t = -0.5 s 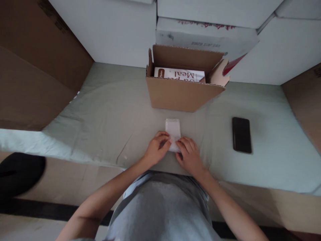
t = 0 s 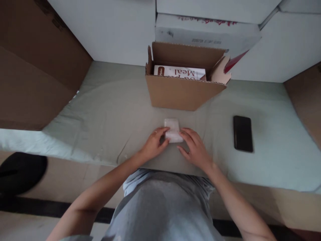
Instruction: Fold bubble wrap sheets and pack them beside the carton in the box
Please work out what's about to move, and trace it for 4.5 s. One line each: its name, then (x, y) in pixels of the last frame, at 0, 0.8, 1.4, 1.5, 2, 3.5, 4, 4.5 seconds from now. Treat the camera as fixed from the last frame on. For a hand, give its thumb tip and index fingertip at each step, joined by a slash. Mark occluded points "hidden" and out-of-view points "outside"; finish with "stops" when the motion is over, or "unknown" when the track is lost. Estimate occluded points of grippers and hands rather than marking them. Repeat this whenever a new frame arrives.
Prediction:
bubble wrap sheet: (173, 131) (170, 124) (173, 141) (173, 145) (202, 122) (209, 56) stops
open brown cardboard box with carton: (185, 80) (185, 80) (185, 80) (185, 80) (185, 80) (185, 80) (200, 104) (162, 112)
left hand: (168, 141)/(171, 132) (164, 122)/(163, 129) (174, 148)/(177, 132) (174, 151)/(180, 136) (163, 147)/(166, 120) (190, 73)/(194, 52) (163, 119)/(158, 96) (148, 128)/(146, 113)
right hand: (178, 147)/(175, 134) (176, 132)/(172, 122) (178, 147)/(185, 127) (177, 150)/(178, 129) (205, 125)/(203, 118) (245, 58)/(223, 59) (209, 122)/(210, 115) (195, 132)/(193, 128)

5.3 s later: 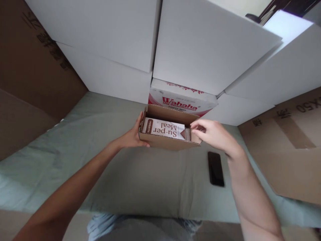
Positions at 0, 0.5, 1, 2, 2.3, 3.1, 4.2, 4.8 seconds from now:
bubble wrap sheet: (188, 135) (189, 134) (181, 151) (164, 186) (164, 188) (166, 205) (160, 178) (161, 180)
left hand: (150, 145)/(141, 111) (151, 143)/(145, 111) (146, 146)/(139, 121) (155, 197)/(154, 174) (145, 190)/(153, 178) (159, 199)/(164, 198) (158, 188)/(161, 170) (142, 221)/(151, 199)

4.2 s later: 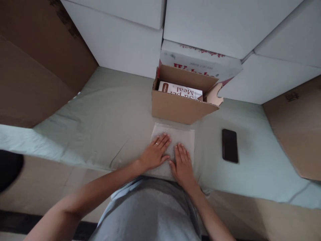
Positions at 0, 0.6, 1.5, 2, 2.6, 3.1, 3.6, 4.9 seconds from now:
bubble wrap sheet: (172, 149) (172, 150) (170, 145) (171, 144) (170, 144) (169, 142) (169, 139) (165, 142)
left hand: (169, 157)/(172, 141) (154, 180)/(163, 164) (150, 153)/(153, 153) (151, 146)/(155, 137) (151, 152)/(156, 148) (151, 141)/(150, 131) (159, 142)/(159, 131) (162, 149)/(163, 137)
right hand: (172, 161)/(175, 146) (179, 161)/(177, 148) (190, 160)/(192, 152) (187, 156)/(186, 148) (189, 159)/(183, 151) (188, 146)/(193, 135) (186, 146)/(186, 139) (165, 164)/(163, 152)

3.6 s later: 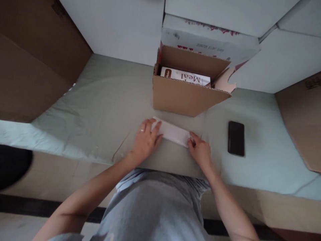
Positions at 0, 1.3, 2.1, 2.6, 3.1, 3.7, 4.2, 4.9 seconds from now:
bubble wrap sheet: (172, 133) (168, 136) (167, 133) (172, 132) (249, 102) (228, 66) (216, 81) (224, 55)
left hand: (162, 136)/(162, 125) (165, 143)/(166, 131) (166, 129)/(166, 124) (177, 140)/(171, 125) (211, 138)/(229, 94) (205, 107)/(199, 84) (196, 118)/(195, 93) (192, 83)/(201, 50)
right hand: (190, 140)/(189, 133) (169, 158)/(166, 146) (171, 143)/(168, 131) (178, 145)/(178, 135) (234, 124)/(235, 114) (232, 81)/(226, 86) (222, 98)/(215, 103) (230, 106)/(231, 92)

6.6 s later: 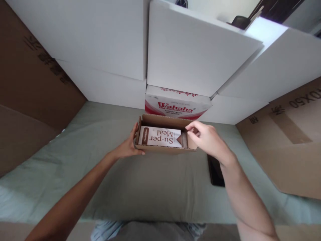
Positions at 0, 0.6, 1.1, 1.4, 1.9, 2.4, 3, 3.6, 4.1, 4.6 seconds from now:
bubble wrap sheet: (185, 139) (186, 139) (176, 163) (170, 178) (155, 179) (160, 180) (158, 180) stops
left hand: (145, 153)/(138, 123) (146, 151)/(141, 123) (142, 150)/(135, 126) (145, 178)/(149, 171) (146, 178)/(142, 163) (158, 198)/(158, 177) (136, 192)/(146, 181) (144, 191)/(142, 180) (155, 196)/(155, 176) (160, 174)/(161, 160)

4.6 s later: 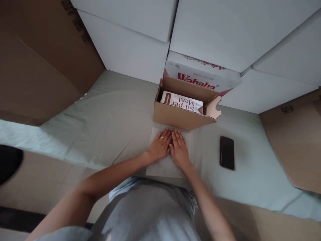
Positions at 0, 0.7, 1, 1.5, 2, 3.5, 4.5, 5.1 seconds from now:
bubble wrap sheet: (170, 153) (169, 153) (169, 152) (171, 148) (173, 147) (169, 148) (170, 145) (171, 141)
left hand: (171, 147)/(173, 135) (152, 176)/(163, 167) (151, 165)/(158, 162) (152, 153)/(154, 152) (153, 148)/(155, 147) (152, 154)/(157, 149) (156, 143)/(159, 138) (159, 154)/(165, 148)
right hand: (172, 146)/(173, 133) (180, 161)/(183, 149) (175, 178)/(176, 161) (188, 162)/(188, 156) (188, 162)/(194, 153) (188, 161)/(187, 155) (187, 147)/(186, 142) (169, 157)/(166, 147)

